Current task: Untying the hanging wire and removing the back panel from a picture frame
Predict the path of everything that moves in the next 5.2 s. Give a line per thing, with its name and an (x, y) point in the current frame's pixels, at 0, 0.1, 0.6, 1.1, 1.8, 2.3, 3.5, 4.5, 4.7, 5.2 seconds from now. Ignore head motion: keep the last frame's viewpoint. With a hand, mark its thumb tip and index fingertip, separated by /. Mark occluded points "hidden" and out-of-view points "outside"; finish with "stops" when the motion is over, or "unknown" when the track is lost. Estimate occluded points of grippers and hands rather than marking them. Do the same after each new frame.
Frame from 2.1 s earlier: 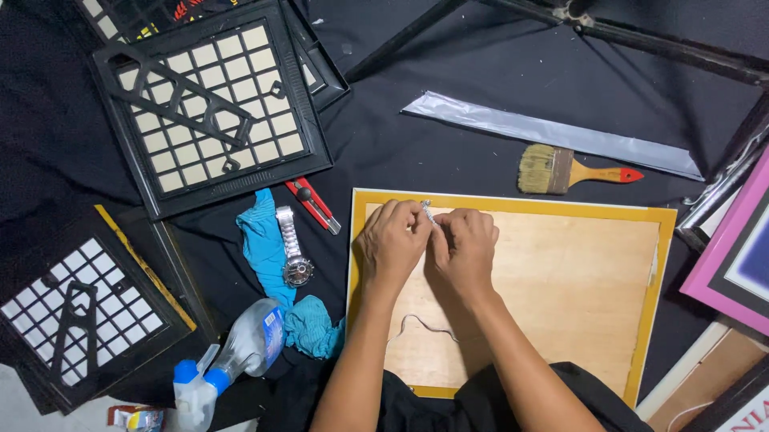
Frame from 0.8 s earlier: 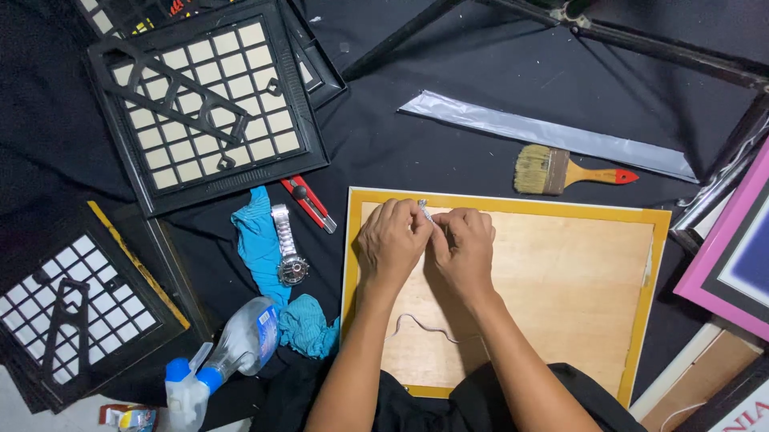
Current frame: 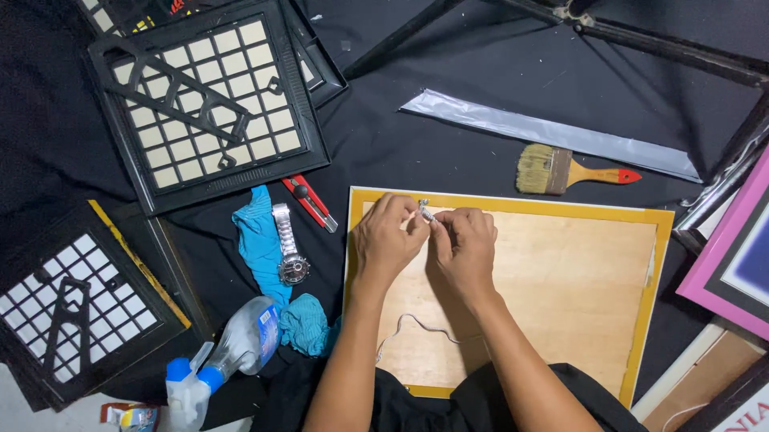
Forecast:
thin white hanging cord: (405, 316) (405, 315) (404, 316) (403, 316) (401, 316) (403, 314) (415, 278) (479, 297) (479, 309) (471, 313)
left hand: (417, 217)/(412, 213) (420, 219)/(415, 213) (418, 217)/(412, 219) (420, 213)/(418, 207) (418, 213)/(416, 213) (416, 215)/(416, 214) (412, 224)/(412, 218) (465, 279)/(467, 276) (483, 248)/(469, 234) (458, 254)/(454, 212)
right hand: (432, 224)/(435, 219) (431, 225)/(435, 219) (431, 224)/(433, 216) (441, 216)/(442, 220) (434, 223)/(435, 215) (430, 225)/(433, 219) (444, 286)/(447, 270) (458, 189)/(471, 183) (472, 180)/(480, 178) (465, 189)/(464, 189)

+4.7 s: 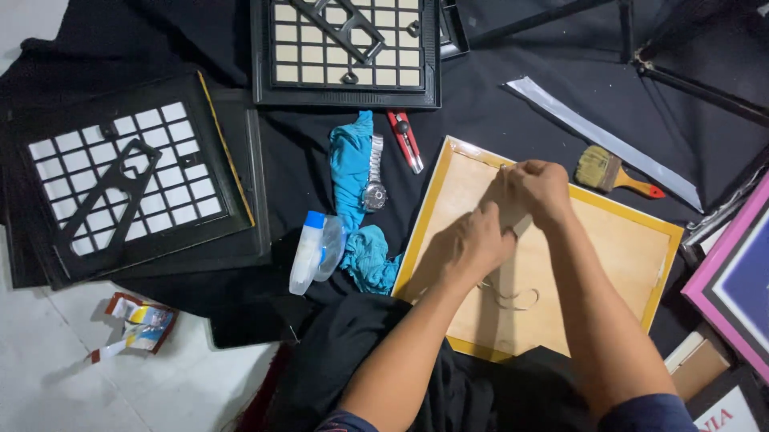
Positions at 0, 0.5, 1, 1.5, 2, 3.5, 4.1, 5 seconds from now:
thin white hanging cord: (495, 288) (496, 284) (493, 286) (495, 287) (495, 286) (495, 284) (493, 284) (521, 233)
left hand: (510, 229)/(495, 219) (498, 223)/(499, 188) (493, 222)/(491, 184) (495, 222)/(495, 186) (499, 222)/(496, 184) (502, 220)/(494, 186) (500, 223)/(493, 180) (530, 259)/(516, 260)
right hand: (510, 171)/(511, 174) (506, 174)/(502, 177) (506, 176)/(502, 172) (503, 168)/(511, 168) (508, 175)/(516, 160) (505, 166)/(516, 159) (509, 179)/(508, 167) (547, 239)/(512, 240)

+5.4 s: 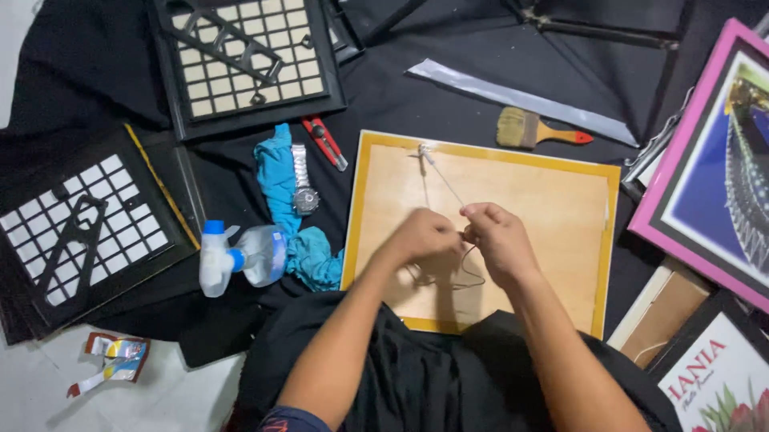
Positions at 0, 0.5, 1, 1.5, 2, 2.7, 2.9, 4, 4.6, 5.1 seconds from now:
thin white hanging cord: (463, 234) (394, 253) (390, 256) (403, 247) (397, 250) (394, 257) (395, 257) (393, 253) (403, 258) (396, 256)
left hand: (457, 245)/(450, 247) (418, 185)/(406, 157) (378, 164)/(381, 165) (395, 169)/(394, 182) (381, 167)/(377, 167) (381, 161)/(377, 162) (373, 156)/(373, 158) (375, 157)/(376, 159) (398, 171)/(391, 174) (392, 164)/(393, 172)
right hand: (466, 208)/(462, 212) (401, 278)/(401, 276) (418, 274)/(407, 268) (440, 266)/(425, 267) (440, 274)/(429, 278) (431, 279)/(422, 282) (435, 279)/(422, 279) (430, 281)/(420, 279) (433, 283)/(420, 277) (433, 278)/(419, 273)

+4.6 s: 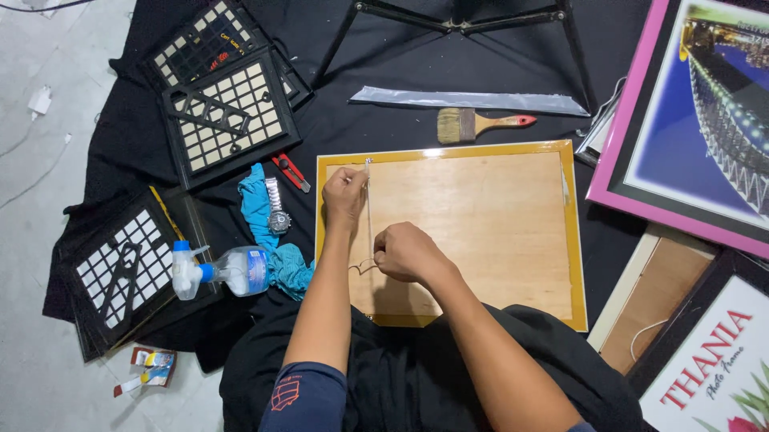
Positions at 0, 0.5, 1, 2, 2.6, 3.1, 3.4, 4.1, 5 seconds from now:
left hand: (364, 173)/(363, 177) (364, 169)/(371, 176) (374, 182)/(368, 190) (381, 196)/(383, 193) (362, 169)/(366, 165) (354, 184)/(356, 185) (353, 192)/(362, 188) (358, 152)/(355, 160) (367, 176)/(368, 171)
right hand: (382, 258)/(381, 257) (384, 254)/(381, 254) (383, 256)/(384, 261) (368, 244)/(374, 251) (375, 250)/(382, 255) stops

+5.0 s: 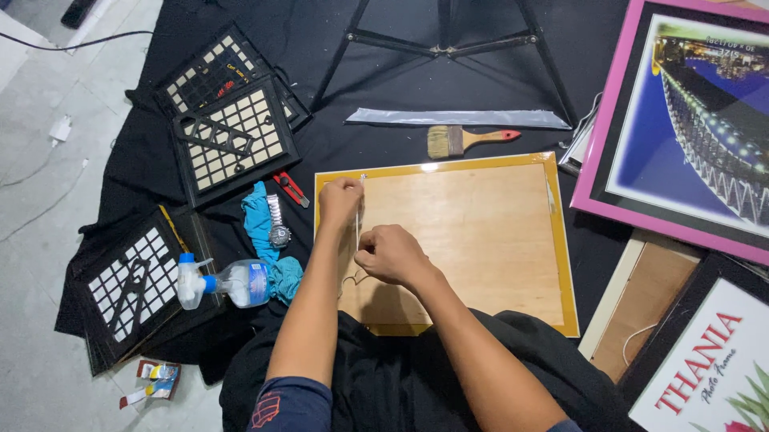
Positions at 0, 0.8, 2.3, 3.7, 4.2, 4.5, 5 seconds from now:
thin white hanging cord: (357, 244) (362, 248) (359, 254) (396, 249) (411, 225) (422, 236) (414, 243)
left hand: (361, 191)/(362, 188) (354, 190)/(358, 199) (354, 202)/(356, 189) (394, 228)/(403, 225) (403, 231)/(417, 228) (424, 226)/(426, 229) (401, 222)/(413, 220)
right hand: (365, 259)/(368, 264) (368, 259)/(370, 260) (370, 261)/(376, 256) (391, 260)/(397, 265) (413, 202)/(403, 182) (398, 181)/(392, 174) (397, 168)/(406, 167)

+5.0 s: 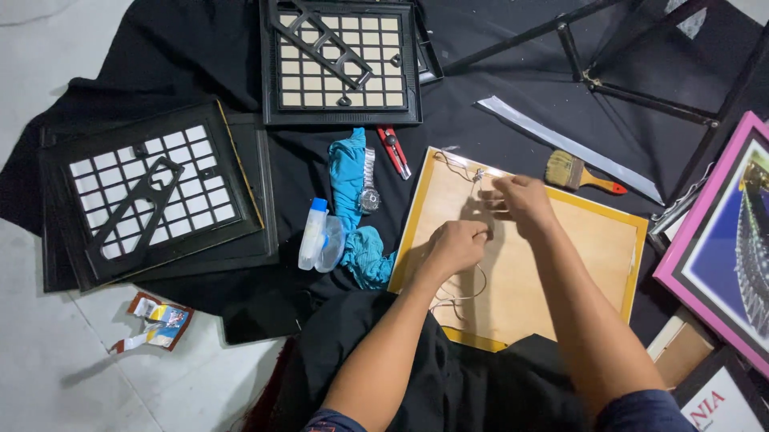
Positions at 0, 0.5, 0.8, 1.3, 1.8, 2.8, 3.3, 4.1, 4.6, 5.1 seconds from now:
thin white hanging cord: (481, 262) (486, 235) (479, 264) (478, 268) (485, 235) (482, 236) (481, 231) (518, 260) (491, 311) (514, 335)
left hand: (481, 238)/(488, 239) (483, 234)/(490, 232) (478, 239)/(482, 242) (480, 241)/(483, 244) (481, 238)/(484, 238) (481, 242)/(481, 244) (475, 235)/(478, 241) (470, 241)/(473, 240) (442, 303)/(440, 270) (521, 335)/(516, 319)
right hand: (493, 181)/(495, 182) (483, 180)/(486, 185) (510, 171)/(501, 172) (499, 183)/(498, 171) (491, 179)/(484, 187) (483, 179)/(485, 183) (501, 125)/(504, 149) (638, 276)/(629, 274) (547, 304)/(545, 293) (529, 335)/(521, 293)

